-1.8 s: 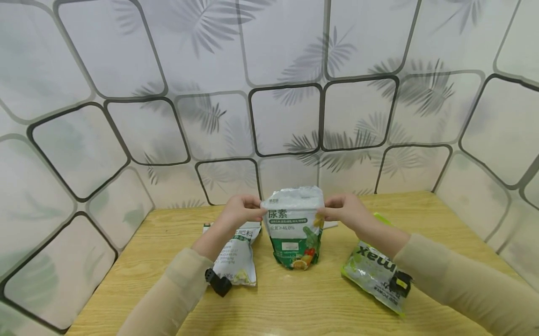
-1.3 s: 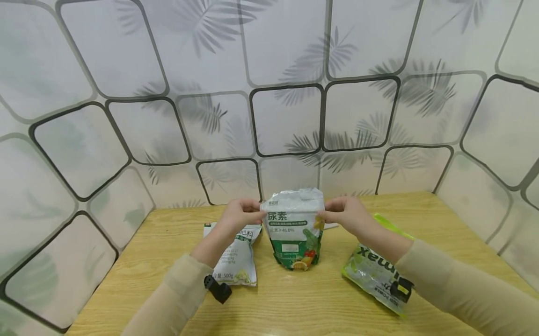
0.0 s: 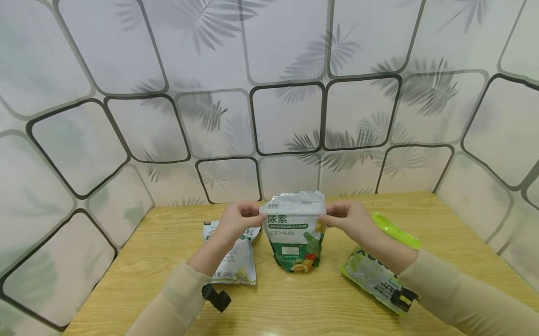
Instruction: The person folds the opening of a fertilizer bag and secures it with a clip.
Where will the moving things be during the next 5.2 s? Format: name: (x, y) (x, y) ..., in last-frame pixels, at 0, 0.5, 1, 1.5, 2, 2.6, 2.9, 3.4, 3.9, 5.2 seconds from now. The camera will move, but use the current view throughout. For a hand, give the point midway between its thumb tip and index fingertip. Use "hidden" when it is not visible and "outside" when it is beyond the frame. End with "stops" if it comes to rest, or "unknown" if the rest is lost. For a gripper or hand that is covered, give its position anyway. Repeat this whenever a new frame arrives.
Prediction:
right hand: (317, 217) (317, 218) (320, 212) (321, 206) (322, 204) (319, 208) (318, 209) (319, 214) stops

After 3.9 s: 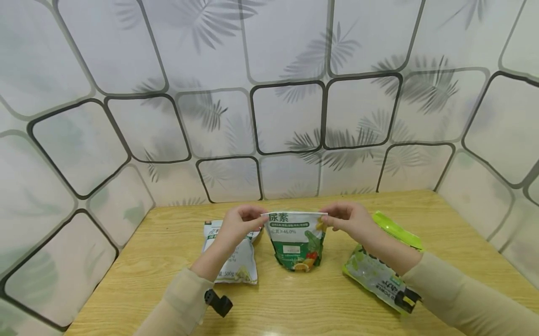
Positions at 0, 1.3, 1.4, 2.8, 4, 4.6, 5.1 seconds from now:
right hand: (319, 216) (319, 217) (319, 217) (320, 218) (324, 204) (323, 200) (327, 199)

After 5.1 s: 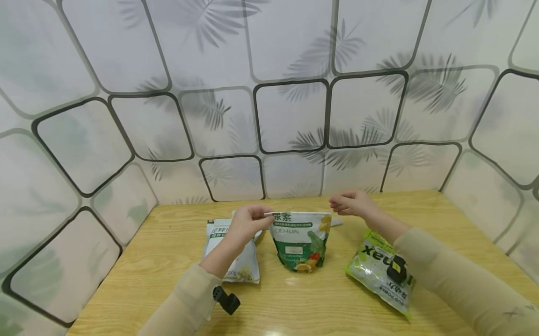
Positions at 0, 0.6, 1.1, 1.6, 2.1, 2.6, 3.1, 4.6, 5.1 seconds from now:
right hand: (331, 199) (331, 199) (324, 201) (319, 201) (315, 205) (310, 208) (310, 209) unknown

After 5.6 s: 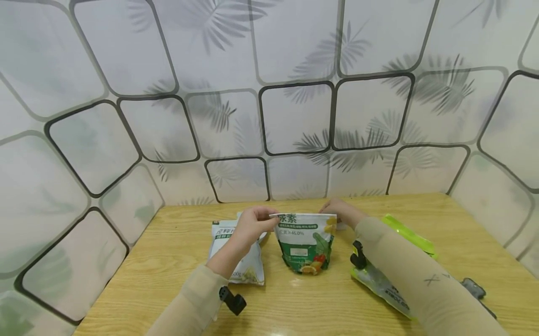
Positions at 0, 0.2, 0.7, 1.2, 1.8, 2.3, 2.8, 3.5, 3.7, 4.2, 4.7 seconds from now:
long white bag clip: (340, 226) (340, 226) (340, 227) (340, 228) (339, 227) (339, 227) (338, 230) (337, 226) (337, 225) (335, 221) (333, 216)
right hand: (320, 214) (319, 215) (318, 217) (318, 216) (319, 213) (321, 214) (324, 217) (327, 213) (327, 212) (328, 212) (329, 208)

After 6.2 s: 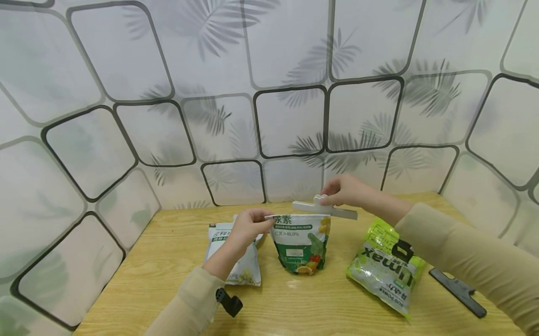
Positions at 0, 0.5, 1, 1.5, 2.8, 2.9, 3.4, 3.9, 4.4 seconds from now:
long white bag clip: (324, 209) (322, 209) (319, 208) (311, 213) (306, 213) (305, 213) (303, 215) (300, 217) (297, 220)
right hand: (320, 201) (317, 202) (314, 201) (308, 208) (303, 206) (303, 206) (301, 208) (298, 211) (295, 213)

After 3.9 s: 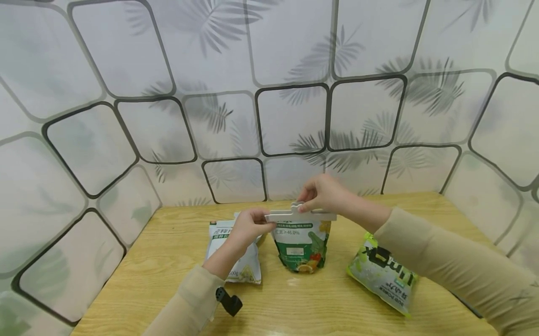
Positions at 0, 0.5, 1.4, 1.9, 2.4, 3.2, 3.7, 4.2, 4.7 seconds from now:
right hand: (299, 209) (296, 212) (296, 212) (295, 211) (297, 213) (309, 216) (314, 220) (317, 224) (318, 226)

